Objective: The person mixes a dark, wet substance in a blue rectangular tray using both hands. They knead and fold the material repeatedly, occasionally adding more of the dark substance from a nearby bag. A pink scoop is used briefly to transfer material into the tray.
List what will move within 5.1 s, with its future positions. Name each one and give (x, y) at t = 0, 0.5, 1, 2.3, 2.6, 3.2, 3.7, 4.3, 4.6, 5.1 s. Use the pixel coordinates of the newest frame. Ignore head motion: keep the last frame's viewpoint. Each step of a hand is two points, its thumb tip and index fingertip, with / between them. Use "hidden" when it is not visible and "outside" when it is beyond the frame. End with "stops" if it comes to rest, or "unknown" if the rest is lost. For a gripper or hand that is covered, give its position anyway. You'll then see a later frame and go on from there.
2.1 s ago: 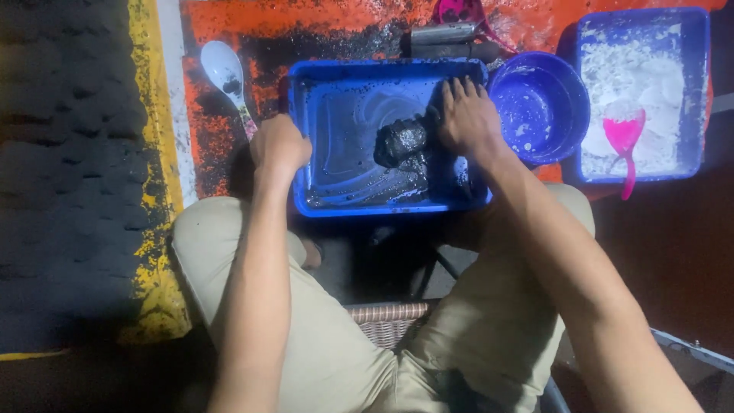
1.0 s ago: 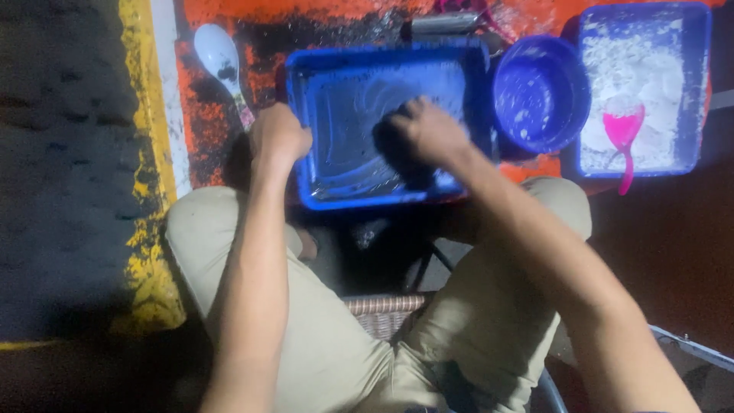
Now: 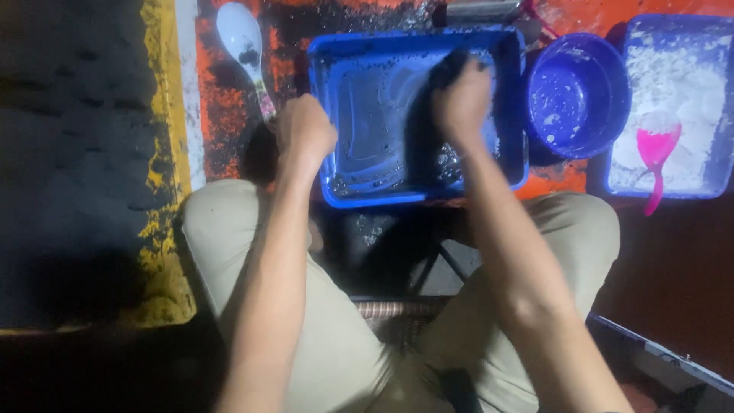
lump of black wet dough: (456, 71) (345, 92) (340, 78) (331, 86) (337, 113) (333, 109) (366, 113) (348, 177) (346, 177) (412, 161)
left hand: (326, 130)/(326, 134) (323, 125)/(313, 122) (312, 132)/(313, 124) (312, 127)/(312, 120) (319, 125)/(308, 118) (311, 125)/(308, 115) (315, 129)/(308, 116) (321, 131)/(310, 118) (322, 132)/(310, 118) (315, 134)/(317, 125)
right hand: (445, 92)/(466, 62) (356, 117)/(347, 71) (326, 94)/(335, 53) (317, 97)/(317, 54) (340, 148)/(328, 92) (326, 123)/(324, 99) (356, 133)/(358, 99) (350, 197)/(362, 182) (344, 200)/(351, 188) (410, 152)/(407, 162)

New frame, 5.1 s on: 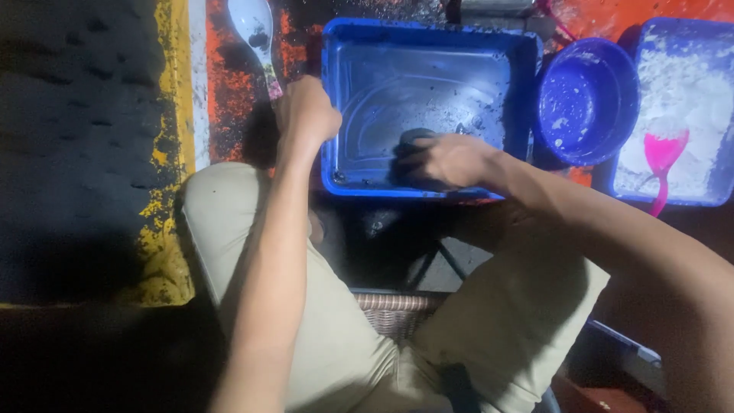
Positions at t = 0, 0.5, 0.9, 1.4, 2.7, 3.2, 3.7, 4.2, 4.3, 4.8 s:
lump of black wet dough: (417, 151) (438, 151) (453, 149) (479, 147) (467, 169) (438, 162) (399, 162) (375, 149) (374, 149) (361, 151)
left hand: (322, 118)/(324, 108) (321, 118)/(323, 111) (326, 111)/(328, 111) (330, 113)/(324, 108) (327, 105)/(322, 105) (332, 103)/(324, 105) (334, 105)/(327, 104) (334, 101)/(330, 101) stops
right hand: (416, 142)/(413, 152) (452, 169)/(435, 150) (456, 172)/(456, 163) (478, 160)/(478, 124) (457, 197)/(495, 151) (423, 191)/(449, 150) (400, 183)/(427, 138) (360, 191)/(369, 128) (367, 190)/(362, 138) (363, 179)/(355, 178)

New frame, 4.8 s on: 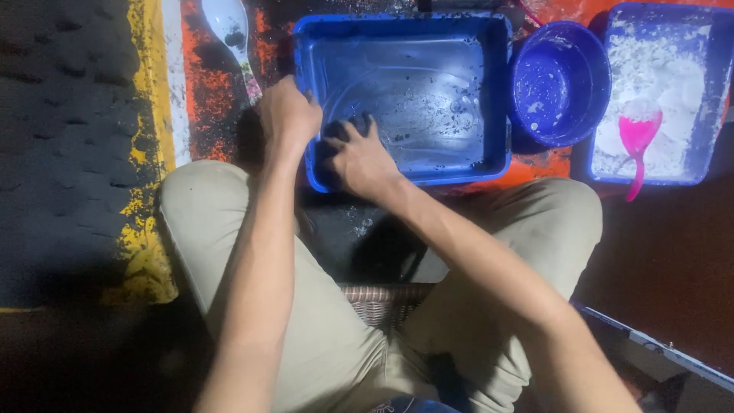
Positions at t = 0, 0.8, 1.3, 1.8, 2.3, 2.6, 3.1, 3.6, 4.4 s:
lump of black wet dough: (342, 142) (338, 152) (361, 134) (379, 135) (399, 132) (406, 126) (434, 144) (444, 145) (468, 104)
right hand: (345, 169)/(338, 169) (354, 177)/(339, 177) (400, 126)/(368, 134) (399, 177)/(374, 151) (394, 159)/(389, 150) (394, 152)/(391, 117) (439, 154)/(440, 160) (457, 171)/(446, 163) (463, 138)/(473, 135)

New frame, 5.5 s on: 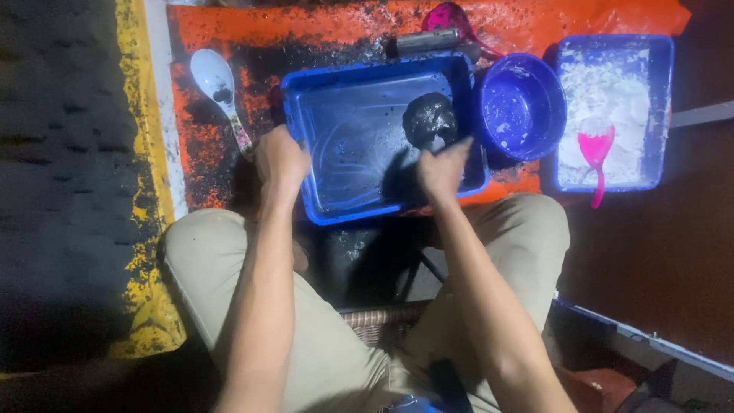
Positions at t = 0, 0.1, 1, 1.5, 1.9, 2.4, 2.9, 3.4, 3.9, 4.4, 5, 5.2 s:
lump of black wet dough: (429, 120) (426, 115) (405, 100) (392, 116) (389, 132) (420, 139) (419, 136) (424, 133) (399, 138) (404, 152) (403, 151) (412, 145)
left hand: (303, 146)/(295, 143) (304, 145)/(297, 143) (304, 137)/(306, 150) (299, 144)/(291, 142) (294, 147)/(288, 143) (294, 149)/(290, 144) (304, 150)/(293, 148) (307, 149)/(293, 147) (306, 149)/(292, 147) (312, 140)/(292, 119) (387, 180)/(392, 134) (386, 175)/(392, 137)
right hand: (427, 151)/(470, 139) (411, 138)/(458, 126) (392, 114)/(422, 66) (387, 127)/(393, 86) (397, 144)/(380, 119) (422, 168)/(426, 125) (413, 157)/(414, 127) (416, 146)/(419, 113) (393, 156)/(391, 124) (407, 160)/(400, 133) (407, 170)/(400, 133) (422, 173)/(418, 116)

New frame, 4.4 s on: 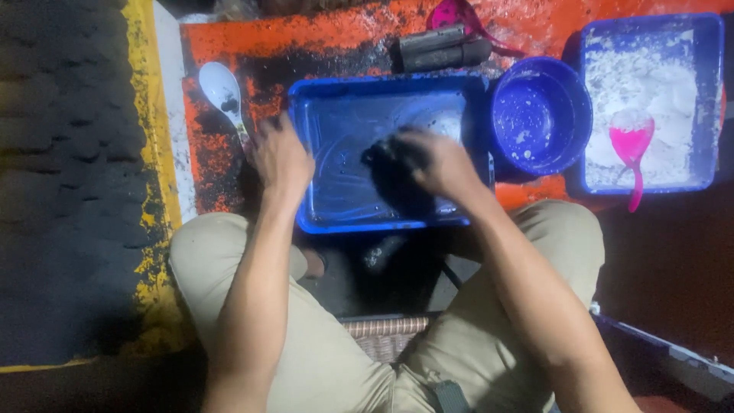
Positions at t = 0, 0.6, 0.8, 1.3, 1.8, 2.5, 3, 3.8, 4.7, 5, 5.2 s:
lump of black wet dough: (399, 154) (405, 154) (411, 147) (385, 153) (421, 127) (380, 141) (391, 138) (386, 143) (390, 153) (385, 149) (381, 151)
left hand: (307, 144)/(287, 123) (388, 183)/(392, 136) (386, 179)/(392, 139) (344, 171)/(348, 131) (347, 151)/(342, 120) (347, 138)/(343, 118) (341, 137)/(338, 118) (340, 146)/(338, 124) (335, 153)/(333, 126) stops
right hand: (403, 162)/(394, 133) (409, 173)/(401, 135) (420, 176)/(416, 116) (383, 180)/(378, 140) (413, 151)/(412, 114) (359, 174)/(372, 112) (389, 160)/(388, 121) (371, 172)/(382, 121) (383, 168)/(376, 137) (368, 180)/(381, 127) (371, 164)/(368, 144)

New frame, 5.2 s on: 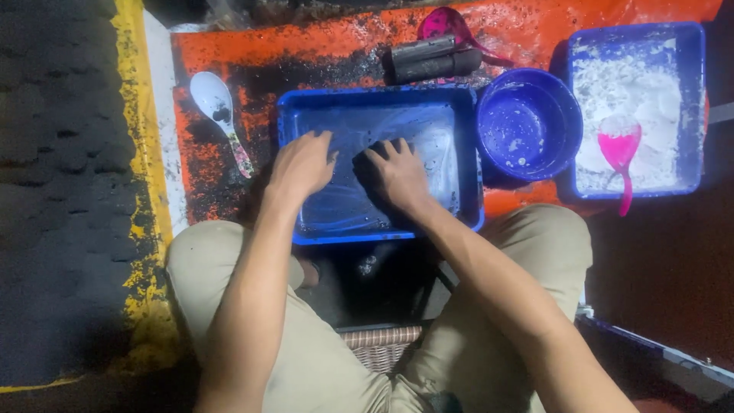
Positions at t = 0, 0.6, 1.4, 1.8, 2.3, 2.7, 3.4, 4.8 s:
lump of black wet dough: (376, 161) (404, 134) (376, 161) (422, 114) (383, 175) (386, 158) (382, 177) (391, 148)
left hand: (329, 162)/(328, 137) (328, 164)/(327, 138) (327, 161)/(324, 138) (327, 163)/(323, 138) (325, 164)/(323, 140) (323, 166)/(321, 138) (395, 199)/(384, 149) (393, 165)/(382, 121)
right hand: (366, 173)/(363, 154) (393, 154)/(402, 111) (381, 170)/(372, 146) (397, 124)/(412, 106) (373, 187)/(396, 137) (388, 174)/(385, 144) (439, 127)/(444, 106) (431, 155)/(430, 125)

